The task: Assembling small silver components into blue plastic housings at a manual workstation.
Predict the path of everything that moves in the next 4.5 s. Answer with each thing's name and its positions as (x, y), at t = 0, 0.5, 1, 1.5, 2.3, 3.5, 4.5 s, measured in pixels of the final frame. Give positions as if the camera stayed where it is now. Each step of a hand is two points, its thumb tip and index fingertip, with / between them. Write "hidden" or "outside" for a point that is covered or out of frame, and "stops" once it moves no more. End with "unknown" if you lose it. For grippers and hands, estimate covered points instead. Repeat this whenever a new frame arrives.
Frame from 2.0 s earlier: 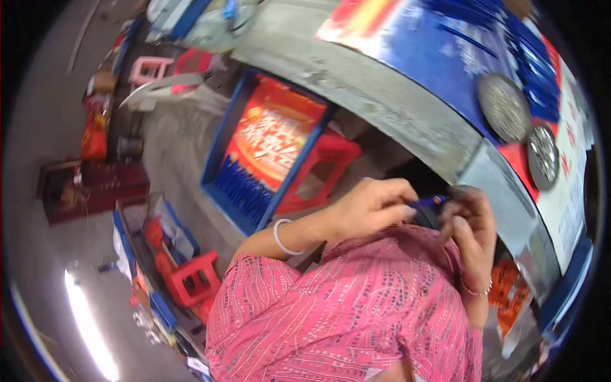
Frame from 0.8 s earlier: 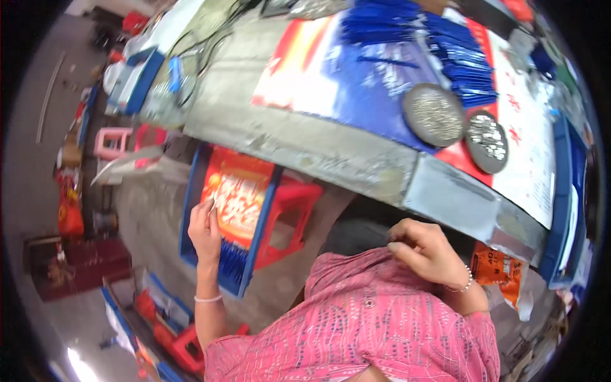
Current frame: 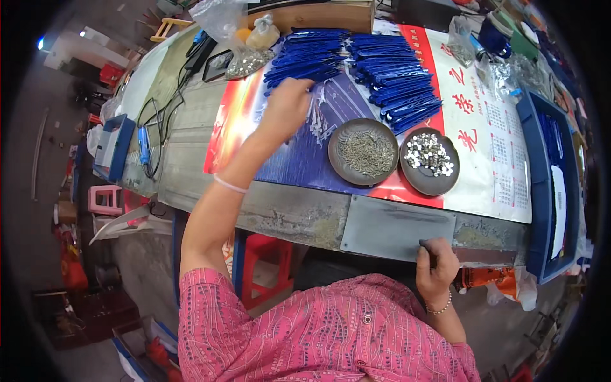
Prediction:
blue plastic housing: (313, 87) (315, 215) (324, 248) (318, 253) (330, 263) (395, 278) (379, 295)
left hand: (307, 99)/(311, 88) (304, 180)/(308, 170) (318, 219)/(320, 207) (327, 224)/(324, 215) (332, 249)/(343, 238) (385, 281)/(389, 273) (368, 297)/(370, 287)
right hand: (422, 248)/(425, 244) (426, 241)/(426, 239) (388, 167)/(383, 153) (377, 145)/(377, 138) (373, 138)/(378, 132) (407, 252)/(415, 233) (381, 287)/(383, 274)

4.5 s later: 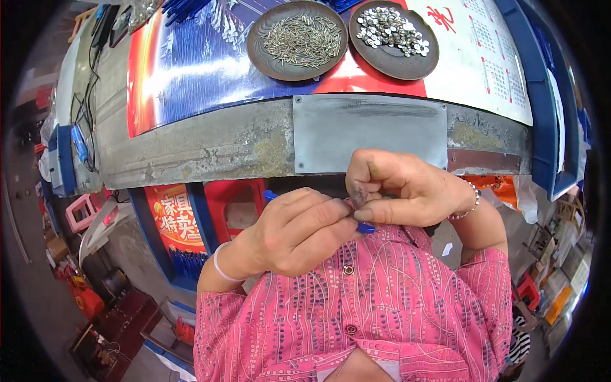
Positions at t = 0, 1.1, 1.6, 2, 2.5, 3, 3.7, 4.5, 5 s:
blue plastic housing: (363, 228) (260, 185) (345, 184) (329, 183) (329, 168) (372, 159) (372, 174) (375, 172) (373, 179)
left hand: (347, 235)/(345, 222) (338, 198)/(342, 179) (336, 187)/(342, 168) (324, 188)/(326, 177) (327, 180)/(329, 163) (362, 183)/(372, 152) (364, 192)/(370, 170) (366, 191)/(373, 176) (365, 193)/(374, 179)
right hand: (362, 220)/(360, 200) (363, 212)/(356, 198) (417, 123)/(419, 89) (416, 88)/(418, 62) (409, 117)/(417, 111) (375, 176)/(387, 170) (376, 182)/(383, 160) (359, 178)/(381, 170) (370, 202)/(421, 170)

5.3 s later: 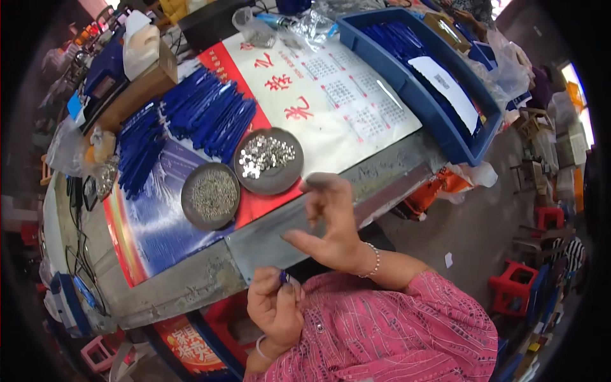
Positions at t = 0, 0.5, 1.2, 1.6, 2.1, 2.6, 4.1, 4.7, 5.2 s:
blue plastic housing: (284, 278) (287, 266) (293, 251) (247, 226) (212, 252) (275, 255) (310, 266) (306, 267) (301, 263)
left hand: (289, 289)/(276, 280) (273, 283)/(262, 283) (287, 266)/(287, 250) (302, 213)/(305, 204) (259, 240)/(269, 225) (270, 262)/(272, 249) (322, 274)/(316, 259) (316, 279)/(315, 259) (306, 269)/(302, 256)
right hand: (289, 249)/(305, 198) (270, 278)/(287, 270) (354, 202)/(356, 213) (351, 210)/(356, 208) (339, 208)/(343, 200) (322, 200)/(313, 195) (326, 258)/(306, 247) (312, 268)/(286, 262) (304, 286)/(283, 275)

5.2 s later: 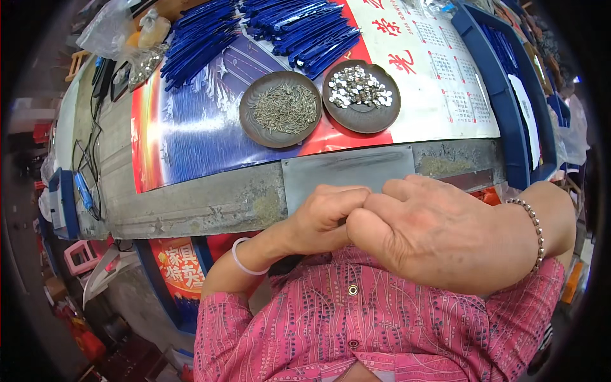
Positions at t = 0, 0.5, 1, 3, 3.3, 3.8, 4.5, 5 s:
blue plastic housing: (371, 220) (368, 214) (365, 203) (369, 196) (367, 196) (368, 205) (290, 159) (311, 160)
left hand: (370, 230)/(371, 213) (377, 230)/(377, 210) (380, 224)/(364, 206) (362, 210)/(366, 189) (361, 216)/(366, 194) (352, 218)/(359, 204) (346, 176)/(363, 163) (361, 171)/(379, 163)
right hand: (385, 251)/(375, 232) (387, 219)/(380, 210) (376, 217)/(388, 197) (386, 188)/(392, 176) (357, 206)/(374, 203) (403, 186)/(402, 197) (420, 188)/(423, 186) (412, 201)/(420, 197)

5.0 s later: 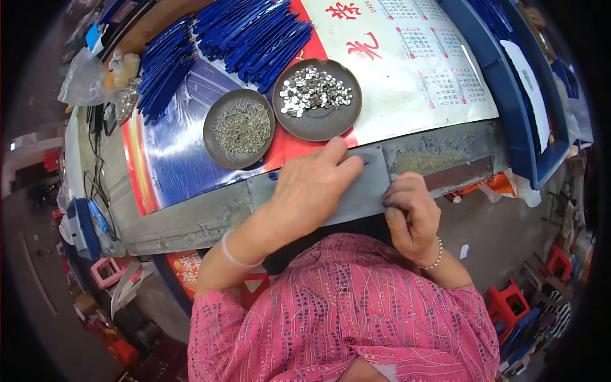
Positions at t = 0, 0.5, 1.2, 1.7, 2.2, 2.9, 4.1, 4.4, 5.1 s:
blue plastic housing: (274, 176) (308, 204) (318, 227) (316, 226) (324, 228) (301, 251) (309, 222) (306, 229) (306, 231)
small silver pin: hidden hidden hidden hidden hidden (307, 208) hidden hidden (306, 224)
left hand: (328, 179)/(346, 169) (300, 221)/(301, 196) (316, 242)/(304, 222) (311, 239)/(304, 224) (313, 239)/(311, 224) (297, 224)/(313, 213) (304, 239)/(297, 221) (305, 248)/(297, 233) (303, 246)/(293, 234)
right hand: (382, 209)/(391, 203) (321, 216)/(326, 205) (303, 226)/(322, 222) (311, 221)/(322, 222) (321, 207)/(326, 218) (322, 206)/(324, 206) (297, 232)/(311, 219) (300, 239)/(309, 229) (302, 237)/(306, 233)

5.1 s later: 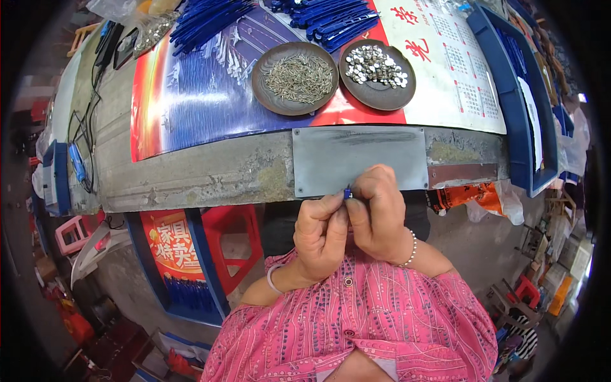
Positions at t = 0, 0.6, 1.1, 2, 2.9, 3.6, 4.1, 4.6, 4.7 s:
blue plastic housing: (347, 195) (347, 194) (346, 194) (315, 236) (317, 236) (326, 193) (324, 203) (319, 234) (320, 235)
left hand: (339, 212)/(334, 195) (340, 213)/(337, 198) (334, 213)/(330, 191) (320, 207)/(342, 203) (320, 208)/(336, 196) (322, 218)/(321, 193) (319, 212)/(321, 190) (321, 209)/(342, 193) (322, 210)/(343, 193)
right hand: (347, 198)/(356, 192) (343, 196)/(352, 190) (343, 194)/(352, 187) (341, 187)/(345, 186) (343, 184)/(346, 190) (321, 198)/(333, 201) (331, 200)/(338, 198) (342, 188)/(345, 190) (342, 189)/(348, 190)

